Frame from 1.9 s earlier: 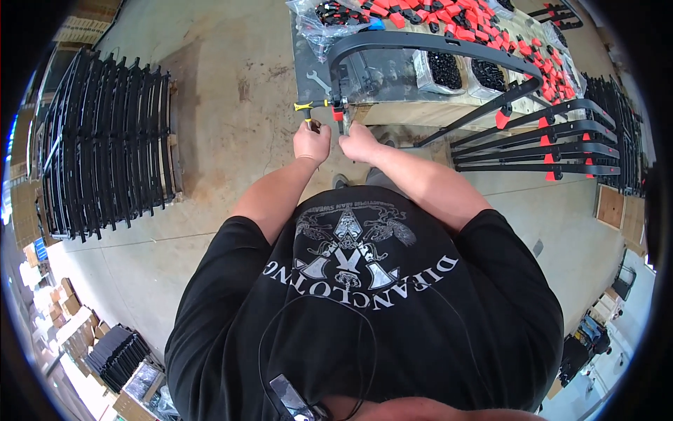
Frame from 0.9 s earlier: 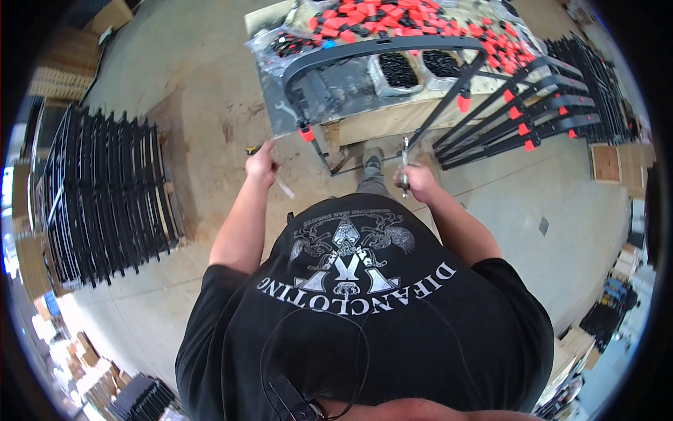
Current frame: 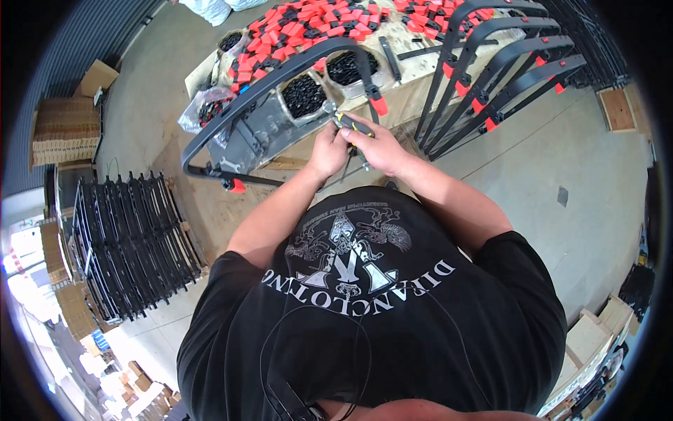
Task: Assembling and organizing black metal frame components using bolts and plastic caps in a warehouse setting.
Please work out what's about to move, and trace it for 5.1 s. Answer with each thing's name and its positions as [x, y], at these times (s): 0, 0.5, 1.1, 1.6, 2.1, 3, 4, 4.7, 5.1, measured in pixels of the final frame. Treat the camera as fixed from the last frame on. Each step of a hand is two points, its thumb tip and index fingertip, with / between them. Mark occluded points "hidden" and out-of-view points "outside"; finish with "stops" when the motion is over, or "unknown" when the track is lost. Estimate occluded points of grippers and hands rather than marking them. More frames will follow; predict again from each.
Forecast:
yellow and black T-handle hex wrench: [354, 125] [397, 84] [378, 94] [382, 93] [392, 88] stops
silver ratchet wrench: [347, 139] [362, 120] [370, 111] [374, 126] [368, 97] [383, 117] [386, 124] [380, 116] [382, 125]
left hand: [347, 127]/[349, 120] [369, 109]/[356, 100] [371, 96]/[373, 98] [379, 127]/[373, 133] [371, 89]/[377, 93] [393, 112]/[394, 117] [395, 118]/[387, 126] [389, 109]/[387, 123] [389, 123]/[370, 122]
right hand: [346, 131]/[341, 115] [394, 80]/[395, 85] [387, 80]/[384, 88] [382, 80]/[389, 93] [384, 85]/[392, 89] [383, 85]/[395, 92] [384, 85]/[392, 91] [382, 88]/[390, 93] [391, 115]/[400, 111]

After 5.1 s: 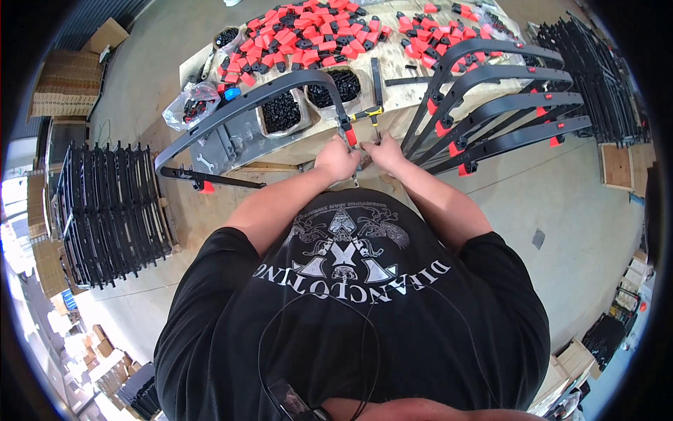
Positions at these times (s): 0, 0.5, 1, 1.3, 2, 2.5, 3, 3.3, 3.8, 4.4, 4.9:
yellow and black T-handle hex wrench: [373, 116] [376, 113] [378, 114] [417, 166] [243, 111] stops
silver ratchet wrench: [349, 155] [304, 157] [238, 142] [243, 139] stops
black metal U-frame with red levers: [240, 105] [240, 105] [240, 105] [240, 105] [226, 118] [254, 106] [244, 117] [243, 118] [240, 129] [244, 133] [256, 128]
left hand: [356, 154]/[339, 148] [312, 152]/[308, 153] [247, 152]/[234, 152] [257, 200]/[252, 195] [220, 193]/[216, 190] [219, 176]/[213, 179] [221, 195]/[218, 202] [215, 182]/[211, 189] [206, 188]/[206, 195] [209, 187]/[209, 193] [226, 190]/[217, 188]
right hand: [362, 145]/[374, 140] [373, 133]/[390, 120] [361, 121]/[375, 105] [402, 127]/[421, 122] [277, 165]/[282, 166] [352, 126]/[371, 125] [344, 129]/[347, 136] [349, 124]/[352, 134] [356, 125]/[354, 140] [357, 118]/[358, 136] [358, 115]/[359, 135]

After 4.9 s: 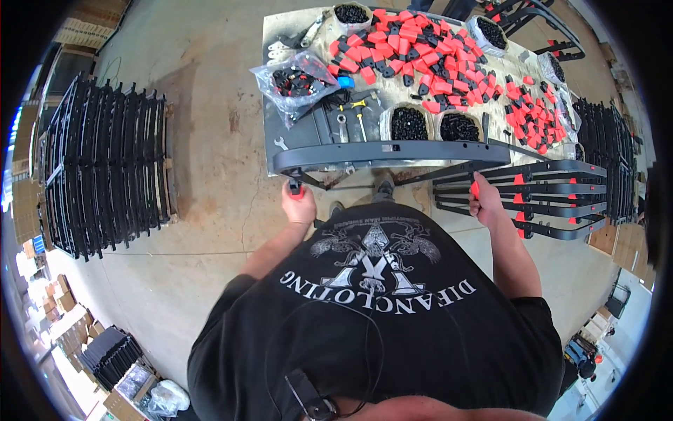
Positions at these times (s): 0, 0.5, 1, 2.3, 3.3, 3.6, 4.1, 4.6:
black metal U-frame with red levers: [392, 151] [395, 152] [394, 151] [403, 133] [391, 152] stops
small red and black plastic clip: hidden hidden hidden hidden hidden hidden [300, 89] [377, 137]
left hand: [305, 194]/[289, 187] [307, 187]/[299, 175] [307, 189]/[301, 175] [296, 189]/[288, 177] [282, 107]/[283, 101] [296, 101]/[300, 93] [300, 97]/[300, 87] [371, 144]/[374, 129]
right hand: [477, 173]/[474, 191] [476, 173]/[473, 190] [475, 176]/[471, 192] [444, 176]/[448, 164] [382, 87]/[389, 83] [382, 92]/[387, 87] [382, 84]/[387, 77] [388, 82]/[397, 82]

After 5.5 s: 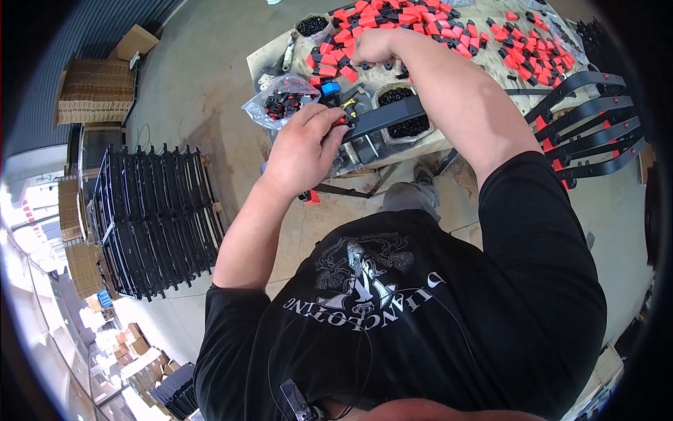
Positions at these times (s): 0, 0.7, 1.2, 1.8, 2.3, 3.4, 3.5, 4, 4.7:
black metal U-frame with red levers: [345, 128] [345, 128] [345, 128] [345, 128] [345, 128] [345, 128] [345, 128] [408, 207] [545, 194]
small red and black plastic clip: [340, 122] [347, 123] [346, 122] hidden hidden hidden [342, 143] [404, 200] [539, 188]
left hand: [342, 131]/[342, 115] [349, 141]/[345, 108] [350, 149]/[339, 106] [419, 130]/[397, 111] [418, 113]/[395, 92] [350, 130]/[342, 122] [350, 158]/[334, 144] [348, 232]/[336, 204] [539, 228]/[533, 218]
right hand: [353, 64]/[366, 63] [351, 65]/[366, 65] [355, 62]/[366, 63] [350, 63]/[361, 62] [351, 61]/[363, 62] [362, 61]/[367, 59] [343, 77]/[353, 76] [422, 128]/[426, 124] [609, 220]/[598, 219]

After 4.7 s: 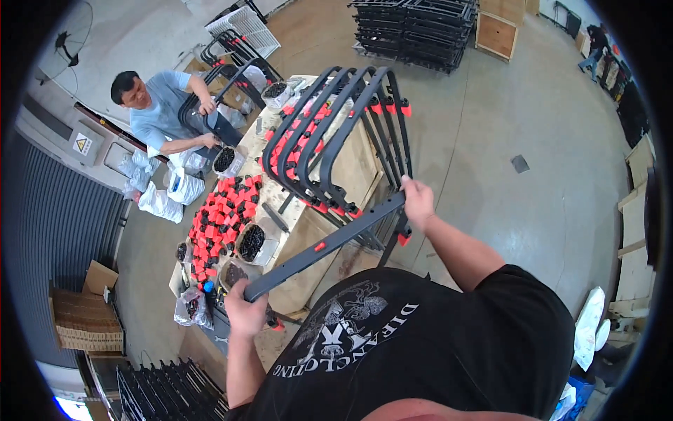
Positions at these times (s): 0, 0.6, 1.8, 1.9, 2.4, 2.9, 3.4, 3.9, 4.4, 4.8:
black metal U-frame with red levers: [321, 248] [367, 142] [411, 123] [411, 123] [411, 123] hidden hidden hidden hidden hidden
small red and black plastic clip: [320, 247] [365, 139] [414, 109] [414, 109] hidden hidden hidden hidden hidden hidden
left hand: [263, 293]/[257, 291] [357, 197]/[350, 194] [319, 331]/[314, 331] [314, 365]/[315, 367] [314, 392]/[319, 391] [324, 417]/[331, 416] outside outside outside outside
right hand: [405, 178]/[402, 192] [484, 199]/[486, 202] [453, 260]/[455, 258] [444, 255]/[445, 252] [326, 288]/[329, 286] [229, 359]/[230, 355] [215, 402]/[216, 399] [194, 402]/[197, 401] [179, 412]/[181, 412] [145, 420]/[146, 419]

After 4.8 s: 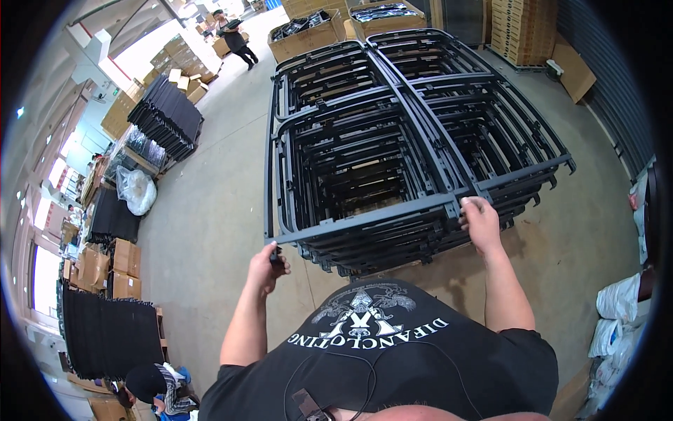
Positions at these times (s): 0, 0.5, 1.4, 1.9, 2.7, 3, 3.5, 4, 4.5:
plain black metal U-frame: [345, 118] [334, 115] [334, 171] [353, 171] [371, 199] [365, 198] [394, 209] [429, 367] outside
left hand: [271, 242]/[278, 251] [282, 225]/[279, 233] [297, 312]/[292, 312] [304, 306]/[299, 311] [310, 294]/[306, 299] [305, 286]/[302, 291] [303, 289]/[305, 299] [321, 320]/[314, 314] [331, 337]/[335, 327]
right hand: [465, 203]/[466, 201] [413, 143]/[421, 154] [424, 275]/[432, 272] [436, 283]/[444, 282] [435, 295]/[440, 290] [451, 225]/[454, 220] [491, 276]/[496, 272] [494, 420]/outside outside

